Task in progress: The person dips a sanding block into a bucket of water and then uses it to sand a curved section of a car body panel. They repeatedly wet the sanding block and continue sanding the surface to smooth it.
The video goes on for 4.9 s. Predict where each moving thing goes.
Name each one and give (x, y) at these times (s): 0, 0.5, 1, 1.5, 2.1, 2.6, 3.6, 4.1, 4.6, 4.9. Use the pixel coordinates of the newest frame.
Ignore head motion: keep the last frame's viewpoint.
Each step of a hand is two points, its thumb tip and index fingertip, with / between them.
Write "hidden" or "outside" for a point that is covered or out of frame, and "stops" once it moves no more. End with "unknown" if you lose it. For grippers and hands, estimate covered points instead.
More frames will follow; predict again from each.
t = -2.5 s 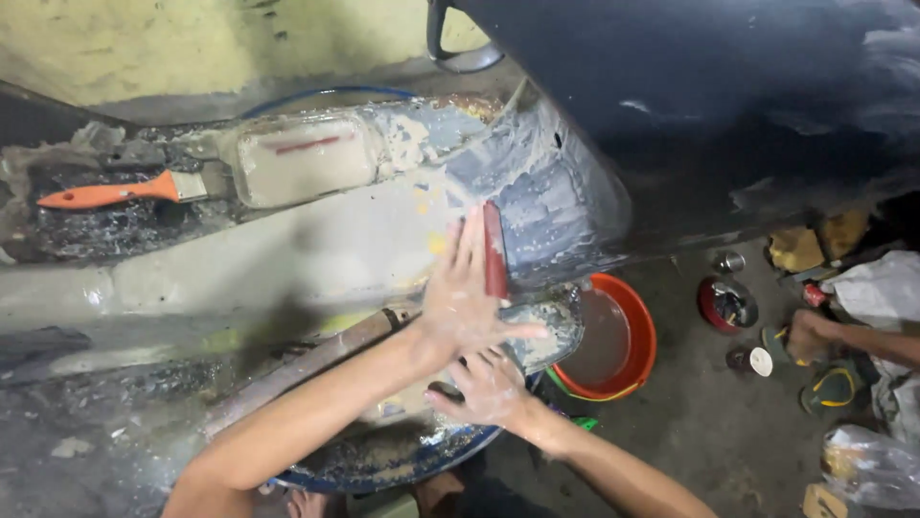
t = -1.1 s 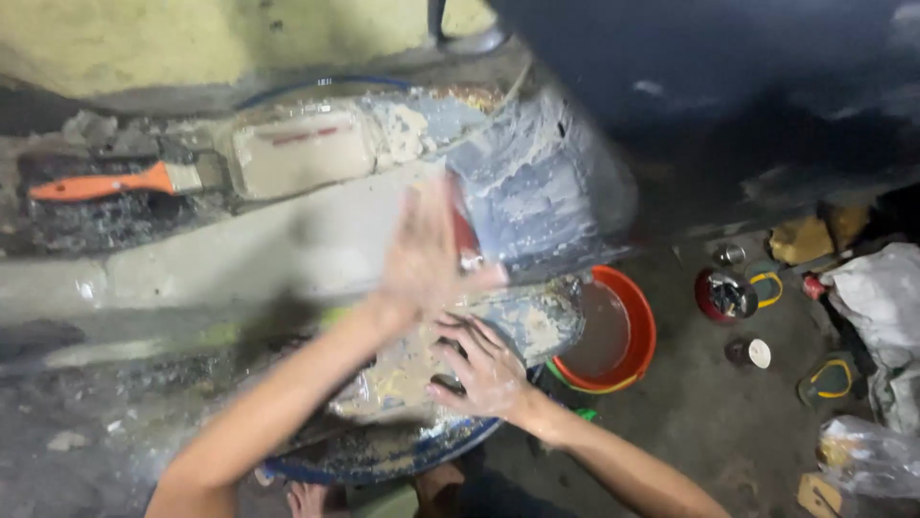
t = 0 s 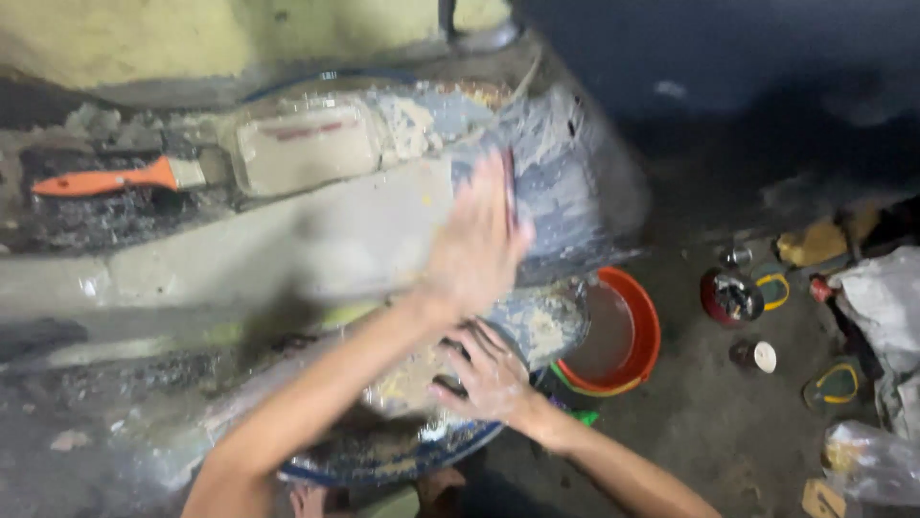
red sanding block with sandpaper: (497, 194) (446, 182) (492, 212) (535, 175) (465, 240) (512, 227) (507, 231) (510, 223) (484, 203) (499, 177)
left hand: (534, 225)/(507, 166) (470, 197)/(449, 149) (554, 228)/(476, 165) (627, 271)/(529, 140) (531, 324)/(473, 216) (597, 288)/(497, 174) (591, 297)/(519, 191) (613, 274)/(525, 183) (567, 253)/(500, 176) (571, 232)/(506, 132)

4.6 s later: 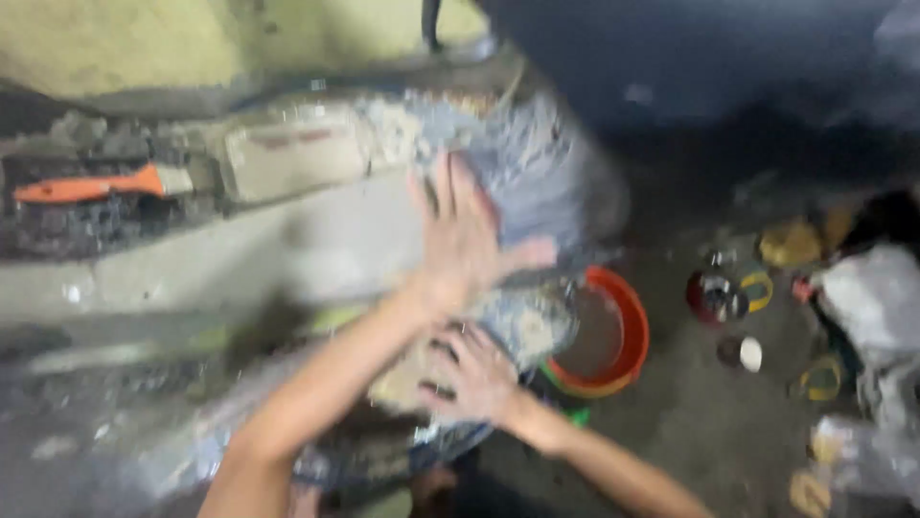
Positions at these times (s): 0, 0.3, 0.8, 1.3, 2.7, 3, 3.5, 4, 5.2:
red sanding block with sandpaper: (473, 199) (488, 172) (472, 154) (540, 136) (486, 154) (440, 143) (463, 209) (428, 191) (453, 160)
left hand: (555, 248)/(488, 172) (558, 227)/(495, 128) (554, 208)/(490, 123) (608, 230)/(532, 98) (494, 201)/(477, 148) (459, 179)/(447, 131) (469, 229)/(471, 171) (427, 224)/(436, 188) (531, 246)/(473, 159)

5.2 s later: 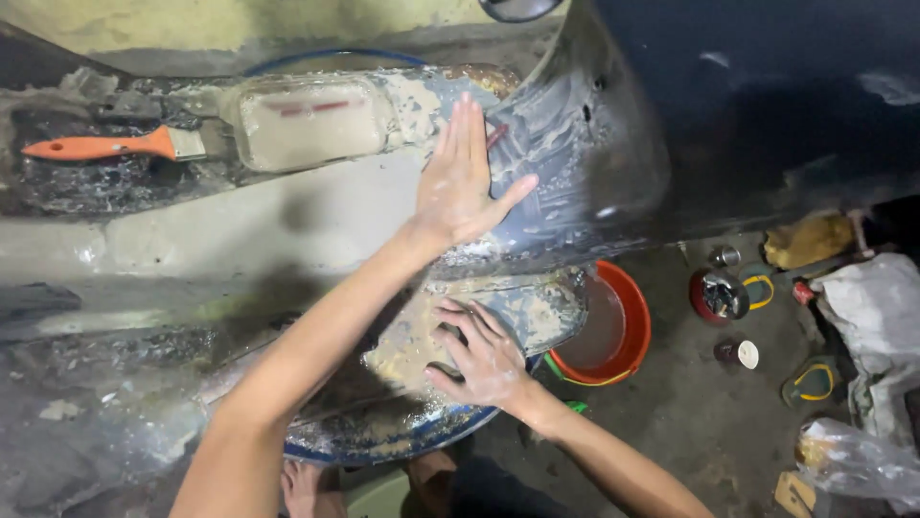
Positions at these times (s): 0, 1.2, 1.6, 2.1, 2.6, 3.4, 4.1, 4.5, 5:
red sanding block with sandpaper: (474, 141) (488, 145) (484, 134) (541, 210) (513, 120) (539, 86) (554, 67) (566, 101) (580, 199)
left hand: (551, 232)/(494, 140) (547, 221)/(502, 123) (547, 229)/(503, 129) (578, 282)/(545, 163) (565, 192)/(529, 104) (592, 171)/(548, 75) (601, 178)/(558, 61) (603, 216)/(574, 101) (597, 292)/(586, 165)

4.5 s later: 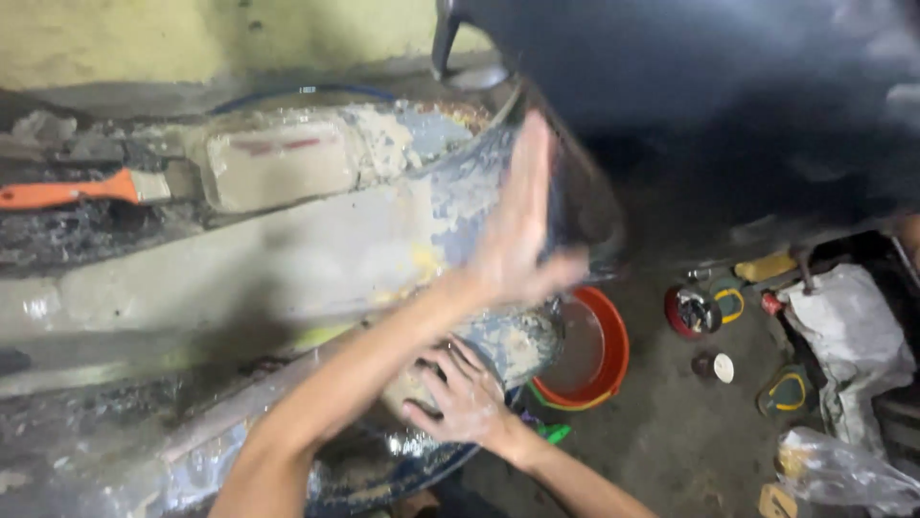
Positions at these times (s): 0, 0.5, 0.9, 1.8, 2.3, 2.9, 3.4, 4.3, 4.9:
red sanding block with sandpaper: (538, 155) (554, 248) (546, 259) (441, 209) (420, 219) (390, 195) (415, 189) (462, 227) (410, 219)
left hand: (576, 264)/(546, 156) (573, 338)/(559, 217) (574, 378)/(557, 255) (506, 292)/(454, 193) (494, 293)/(450, 197) (448, 204)/(423, 204) (457, 229)/(443, 242) (493, 263)/(470, 267) (463, 240)/(442, 237)

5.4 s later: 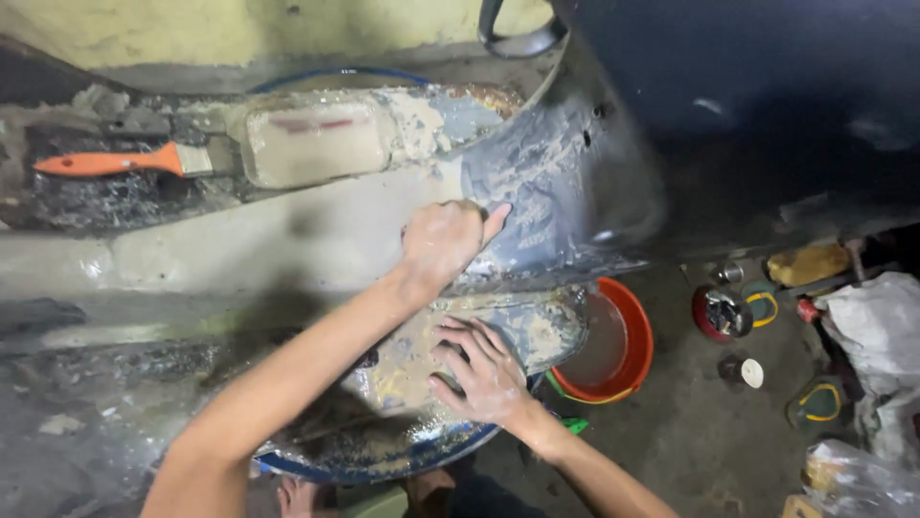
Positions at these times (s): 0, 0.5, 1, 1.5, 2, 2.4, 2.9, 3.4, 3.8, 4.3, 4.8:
red sanding block with sandpaper: (441, 224) (426, 191) (423, 193) (424, 193) (424, 192) (424, 192) (424, 192) (423, 192) (428, 165) (426, 179) (429, 174)
left hand: (515, 201)/(468, 225) (490, 182)/(454, 206) (484, 179)/(450, 209) (483, 180)/(452, 208) (480, 181)/(452, 209) (480, 182)/(452, 208) (479, 183)/(454, 211) (476, 181)/(453, 206) (481, 160)/(460, 194) (475, 157)/(458, 188) (472, 165)/(457, 189)

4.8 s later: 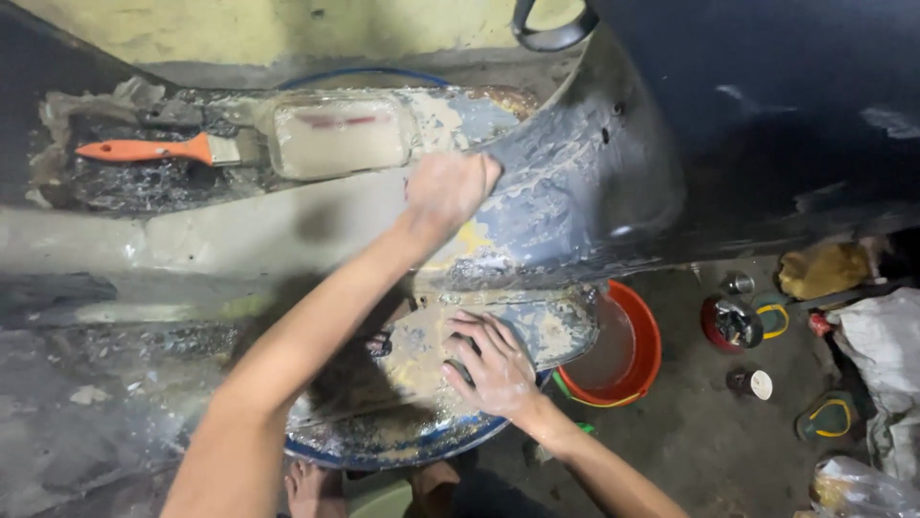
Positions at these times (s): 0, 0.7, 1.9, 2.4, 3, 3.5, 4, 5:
red sanding block with sandpaper: (446, 176) (454, 230) (433, 166) (432, 166) (431, 166) (432, 165) (439, 239) (475, 236)
left hand: (488, 167)/(473, 191) (497, 221)/(482, 242) (478, 154)/(465, 180) (476, 153)/(462, 178) (481, 151)/(465, 180) (478, 152)/(464, 181) (485, 234)/(472, 258) (510, 227)/(498, 243)

